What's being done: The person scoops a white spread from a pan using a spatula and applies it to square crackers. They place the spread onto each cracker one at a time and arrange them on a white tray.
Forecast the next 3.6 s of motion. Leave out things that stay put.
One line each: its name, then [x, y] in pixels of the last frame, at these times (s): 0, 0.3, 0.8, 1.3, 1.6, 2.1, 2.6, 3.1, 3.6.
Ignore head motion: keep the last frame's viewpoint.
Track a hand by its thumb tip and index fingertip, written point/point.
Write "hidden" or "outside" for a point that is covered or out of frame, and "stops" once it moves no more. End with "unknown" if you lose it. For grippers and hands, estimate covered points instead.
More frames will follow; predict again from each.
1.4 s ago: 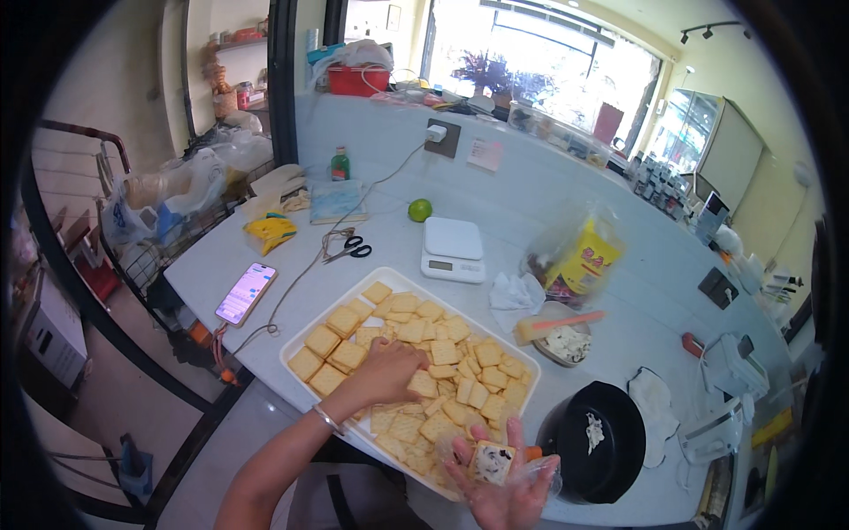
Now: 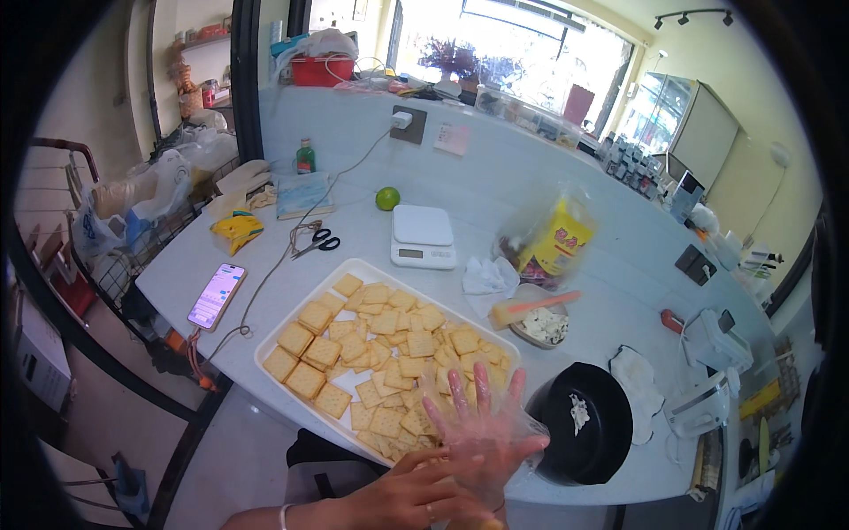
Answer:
square cracker with white spread: hidden [478, 518] [431, 452] [438, 450] [440, 449] [442, 446] [440, 442] [441, 448] [437, 442]
plain square cracker: [487, 525] [479, 514] [433, 445] [439, 444] [441, 444] [444, 440] [441, 438] [443, 446] [438, 437]
left hand: outside/[477, 510] outside/[485, 498] [428, 464]/[440, 423] [439, 464]/[439, 425] [441, 461]/[440, 425] [442, 458]/[446, 422] [437, 457]/[440, 417] [439, 465]/[444, 428] [439, 457]/[439, 415]
right hand: [551, 441]/[520, 369] [547, 415]/[505, 360] [506, 426]/[459, 397] [447, 444]/[436, 425] [450, 440]/[439, 421] [449, 440]/[441, 420] [464, 435]/[445, 417] [472, 447]/[445, 424] [470, 439]/[438, 416]

